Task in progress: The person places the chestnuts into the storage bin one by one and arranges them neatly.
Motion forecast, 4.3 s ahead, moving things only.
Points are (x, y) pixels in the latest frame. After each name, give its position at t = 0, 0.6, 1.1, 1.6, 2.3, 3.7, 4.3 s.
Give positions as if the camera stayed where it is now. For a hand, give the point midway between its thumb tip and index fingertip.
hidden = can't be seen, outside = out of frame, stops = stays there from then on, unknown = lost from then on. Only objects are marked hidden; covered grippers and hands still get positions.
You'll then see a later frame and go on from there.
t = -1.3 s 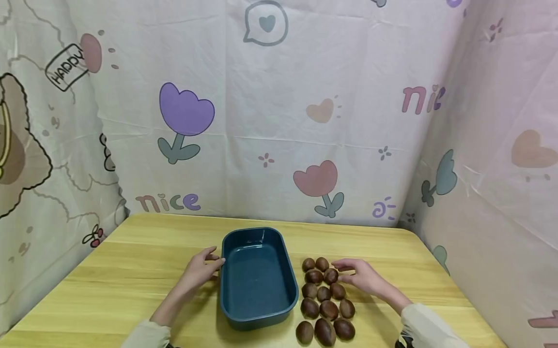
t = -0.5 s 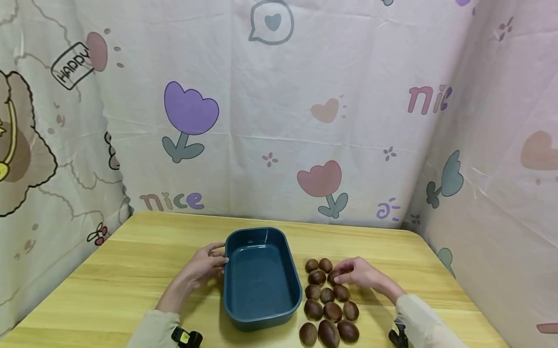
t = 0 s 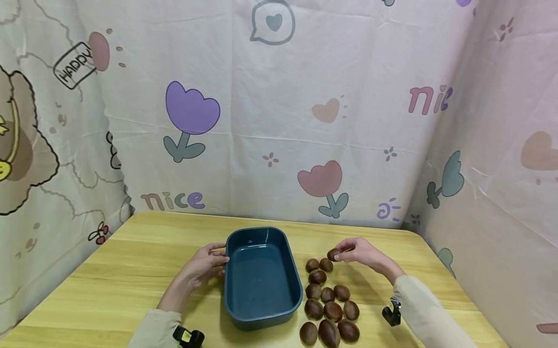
brown chestnut: (334, 254) (305, 234) (283, 222) (260, 222) (245, 242) (242, 251) (240, 253)
right hand: (330, 258) (300, 234) (278, 223) (254, 223) (239, 243) (234, 249) (245, 219)

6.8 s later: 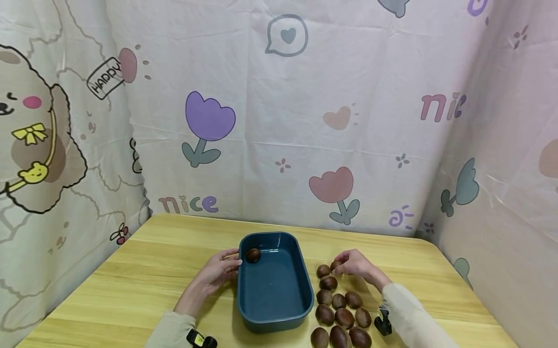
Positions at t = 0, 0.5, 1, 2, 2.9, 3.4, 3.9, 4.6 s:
brown chestnut: (337, 269) (330, 255) (321, 244) (290, 219) (266, 236) (265, 243) (267, 250) (267, 253)
right hand: (331, 272) (323, 260) (313, 248) (281, 221) (259, 237) (257, 244) (259, 251) (260, 252)

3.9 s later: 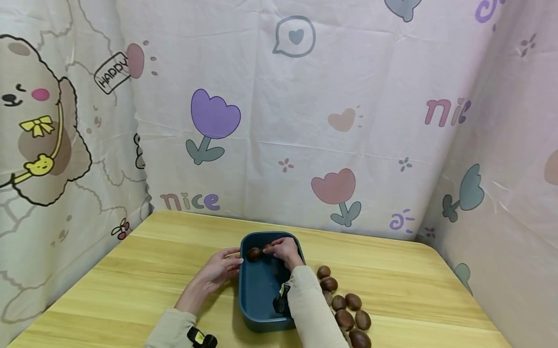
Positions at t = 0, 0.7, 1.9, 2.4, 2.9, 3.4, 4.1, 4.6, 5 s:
brown chestnut: (323, 273) (323, 273) (323, 273) (323, 273) (324, 272) (322, 271) (323, 267) (316, 255) (305, 244)
right hand: (261, 250) (262, 251) (295, 234) (316, 262) (320, 272) (318, 273) (318, 270) (311, 256) (298, 246)

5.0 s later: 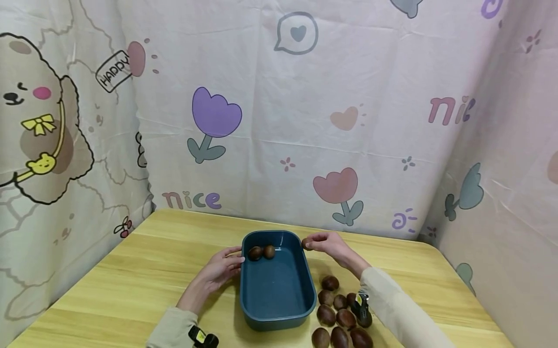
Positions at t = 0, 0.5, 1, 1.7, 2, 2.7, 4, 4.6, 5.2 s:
brown chestnut: (307, 244) (283, 242) (276, 247) (282, 248) stops
dark brown chestnut: (330, 283) (330, 283) (330, 283) (330, 283) (330, 283) (330, 283) (330, 282) (328, 278) (317, 240)
right hand: (300, 245) (275, 247) (268, 251) (280, 252) (280, 252) (289, 243) (326, 288) (323, 284) (312, 248)

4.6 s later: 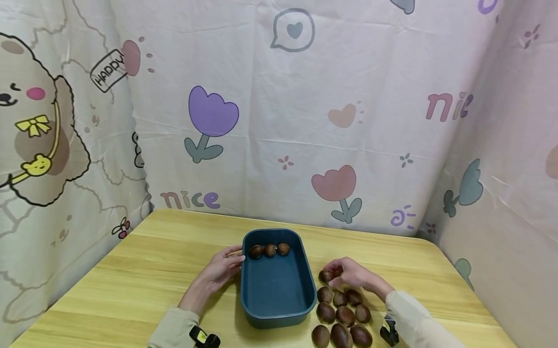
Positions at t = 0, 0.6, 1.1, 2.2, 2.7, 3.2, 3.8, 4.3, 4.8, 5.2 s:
dark brown chestnut: (327, 276) (316, 239) (289, 228) (256, 247) (254, 257) (255, 260) stops
right hand: (322, 282) (311, 246) (283, 236) (250, 251) (249, 266) (250, 267) (256, 237) (280, 250) (303, 266) (313, 281)

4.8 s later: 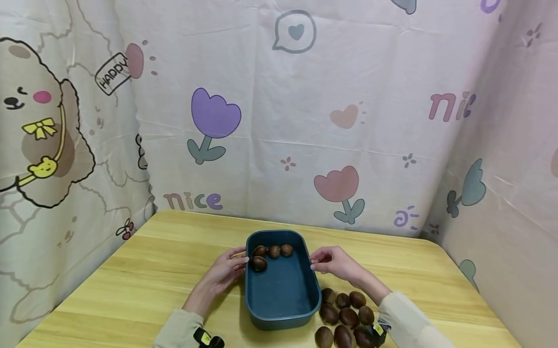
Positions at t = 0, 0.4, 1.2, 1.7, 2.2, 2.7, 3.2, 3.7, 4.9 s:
brown chestnut: (328, 296) (328, 296) (328, 294) (327, 290) (328, 290) (327, 279) (322, 256) (308, 244) (275, 251)
right hand: (305, 266) (316, 282) (320, 299) (320, 294) (320, 295) (318, 283) (314, 259) (302, 246) (266, 255)

